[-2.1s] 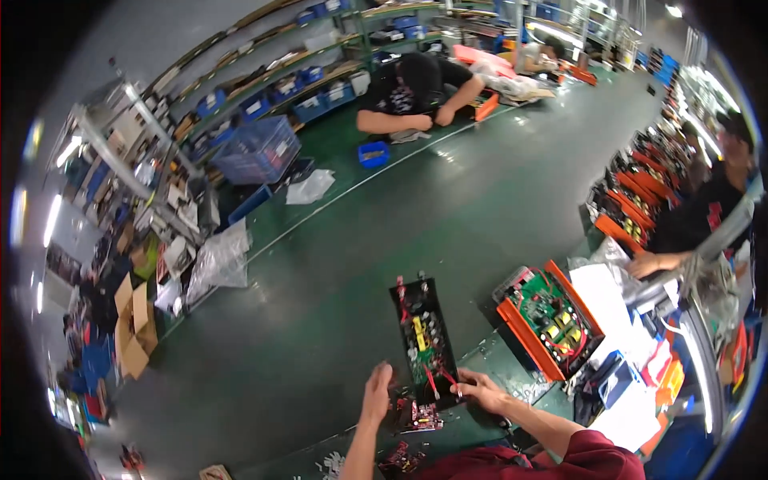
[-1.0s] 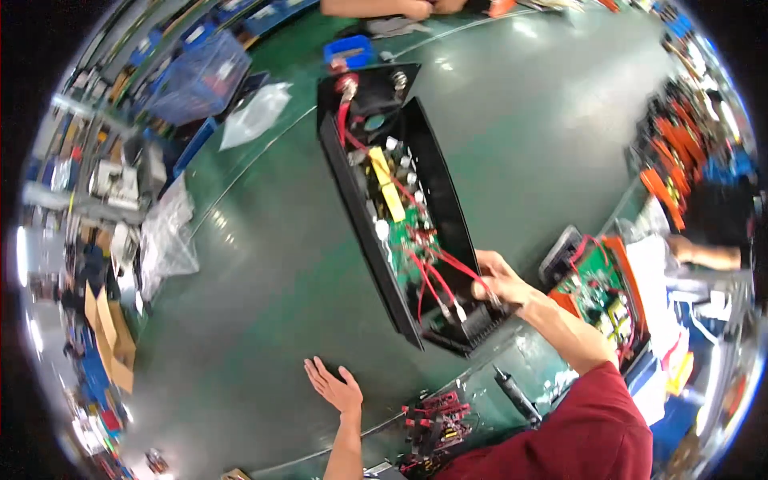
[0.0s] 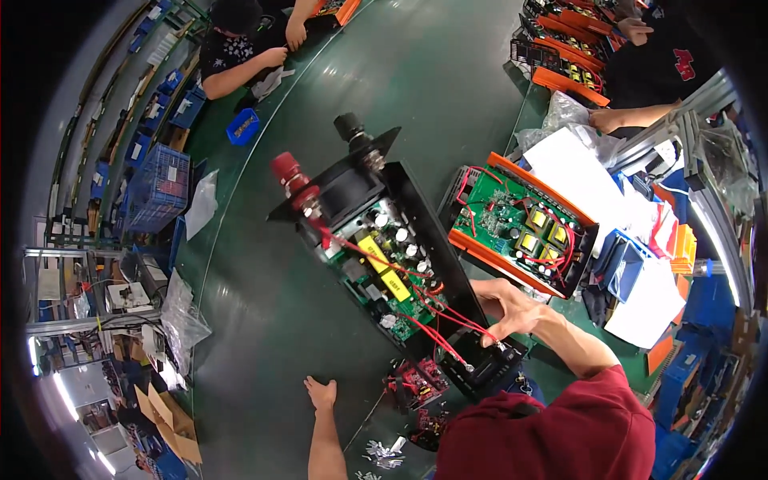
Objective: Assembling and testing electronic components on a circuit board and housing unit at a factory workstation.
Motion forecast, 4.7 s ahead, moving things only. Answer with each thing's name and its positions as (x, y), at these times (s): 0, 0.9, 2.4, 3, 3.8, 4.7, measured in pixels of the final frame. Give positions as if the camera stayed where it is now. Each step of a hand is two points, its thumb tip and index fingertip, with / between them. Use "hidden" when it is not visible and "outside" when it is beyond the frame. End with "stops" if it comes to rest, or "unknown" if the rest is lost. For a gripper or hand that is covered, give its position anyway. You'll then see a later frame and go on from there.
black inverter housing with circuit board: (396, 266) (381, 271) (405, 307) (334, 281) (209, 239) (193, 212)
left hand: (328, 383)/(303, 379) (323, 395)/(300, 393) (315, 356)/(323, 338) (274, 325)/(291, 314) (189, 288)/(197, 272) (237, 239)/(242, 243)
right hand: (475, 350)/(438, 288) (452, 342)/(427, 280) (470, 261)/(452, 256) (384, 223)/(370, 230) (368, 260)/(371, 258) (352, 294)/(358, 294)

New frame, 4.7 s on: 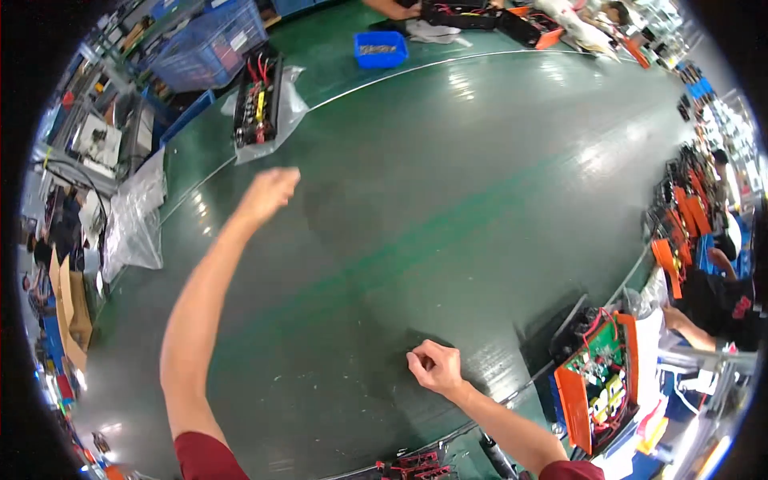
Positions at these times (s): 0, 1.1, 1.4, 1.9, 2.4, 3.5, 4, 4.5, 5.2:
left hand: (294, 178)/(292, 183) (365, 352)/(347, 330) (352, 364)/(334, 341) (339, 369)/(324, 347) (318, 370)/(304, 348) (323, 372)/(296, 358) (312, 377)/(286, 363) (299, 385)/(274, 370) (277, 396)/(254, 380)
right hand: (407, 355)/(414, 358) (302, 189)/(293, 152) (254, 150)/(254, 128) (401, 291)/(418, 296) (423, 305)/(436, 313) (390, 324)/(402, 331) (376, 333)/(387, 339) (361, 345)/(373, 351) (397, 159)/(402, 136)

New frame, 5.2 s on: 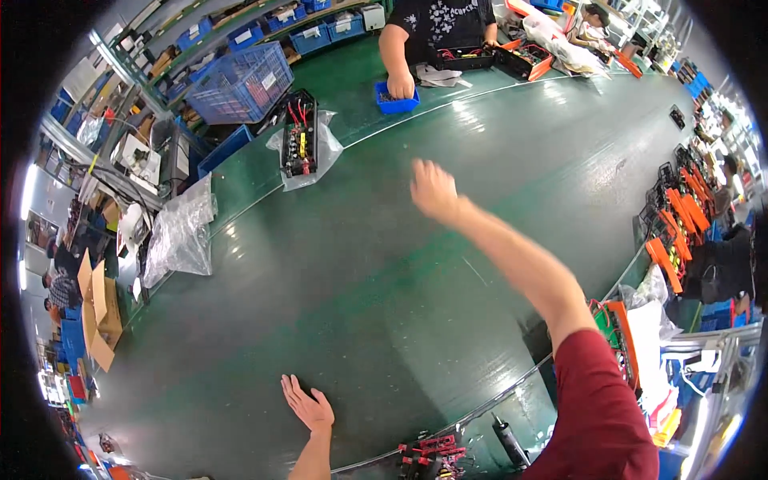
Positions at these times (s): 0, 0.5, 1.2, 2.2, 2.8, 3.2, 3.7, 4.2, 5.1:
left hand: (312, 390)/(292, 375) (305, 389)/(286, 375) (333, 382)/(312, 369) (312, 390)/(291, 378) unknown
right hand: (419, 186)/(422, 168) (428, 298)/(425, 277) (412, 305)/(407, 284) (388, 319)/(383, 296) (374, 327)/(369, 305) (365, 332)/(359, 310) (354, 334)/(347, 314) (467, 196)/(480, 166) (428, 404)/(428, 401)

